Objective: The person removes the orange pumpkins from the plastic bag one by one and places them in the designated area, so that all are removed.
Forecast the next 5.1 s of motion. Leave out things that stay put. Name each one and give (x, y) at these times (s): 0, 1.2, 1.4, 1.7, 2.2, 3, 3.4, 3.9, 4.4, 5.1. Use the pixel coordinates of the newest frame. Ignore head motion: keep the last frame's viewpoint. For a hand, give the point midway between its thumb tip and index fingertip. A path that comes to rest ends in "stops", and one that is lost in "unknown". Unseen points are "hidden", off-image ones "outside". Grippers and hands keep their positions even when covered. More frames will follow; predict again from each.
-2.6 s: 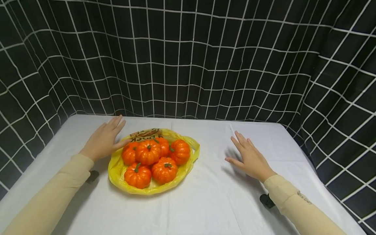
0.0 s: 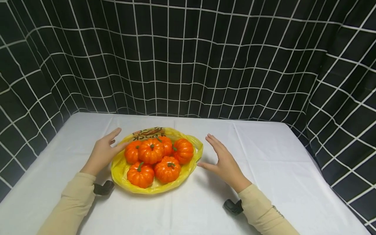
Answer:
small orange pumpkin: (183, 151) (183, 151) (183, 151) (183, 151) (183, 151) (183, 151) (183, 151) (184, 151) (186, 148) (191, 142)
right hand: (209, 147) (196, 146) (194, 147) (193, 149) (191, 149) (193, 148) (193, 148) (194, 147) (196, 145) (202, 140)

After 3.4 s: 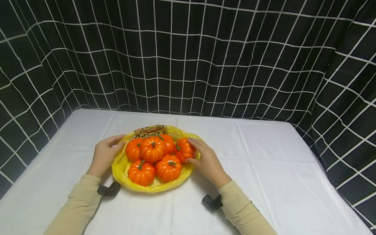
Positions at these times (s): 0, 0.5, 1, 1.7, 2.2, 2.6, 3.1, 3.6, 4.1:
small orange pumpkin: (185, 149) (186, 149) (188, 147) (193, 140) (204, 139) (211, 139) (219, 138) (221, 140) (222, 143)
right hand: (195, 147) (196, 146) (198, 143) (205, 138) (215, 138) (223, 137) (231, 136) (233, 138) (233, 140)

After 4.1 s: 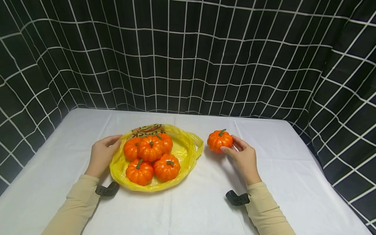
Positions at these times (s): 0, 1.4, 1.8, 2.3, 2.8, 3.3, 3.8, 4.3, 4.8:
right hand: (231, 139) (230, 142) (231, 143) (231, 144) (231, 145) (233, 142) (236, 136) (231, 136) (223, 138)

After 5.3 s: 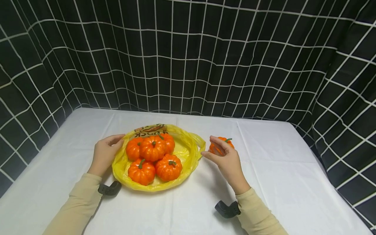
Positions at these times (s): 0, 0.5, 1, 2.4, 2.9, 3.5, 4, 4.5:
small orange pumpkin: (153, 149) (153, 149) (153, 149) (153, 148) (153, 148) (160, 145) (175, 144) (195, 140)
right hand: (213, 142) (191, 143) (176, 143) (167, 144) (167, 144) (173, 142) (188, 141) (206, 138)

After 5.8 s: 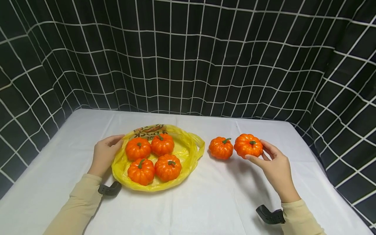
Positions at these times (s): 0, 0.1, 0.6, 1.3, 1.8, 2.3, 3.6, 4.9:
small orange pumpkin: (248, 146) (251, 147) (259, 148) (257, 150) (255, 150) stops
right hand: (255, 144) (258, 144) (266, 146) (263, 146) (261, 147) (260, 148) (238, 150) (188, 157)

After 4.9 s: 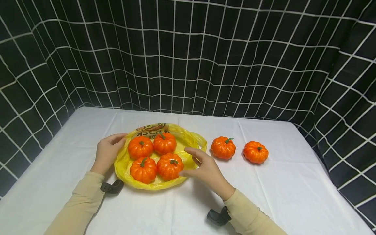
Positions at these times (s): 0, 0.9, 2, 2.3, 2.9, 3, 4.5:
small orange pumpkin: (170, 166) (170, 167) (186, 159) (202, 157) (234, 154) (241, 153) (287, 147)
right hand: (190, 156) (181, 160) (197, 154) (212, 152) (241, 149) (247, 149) (291, 141)

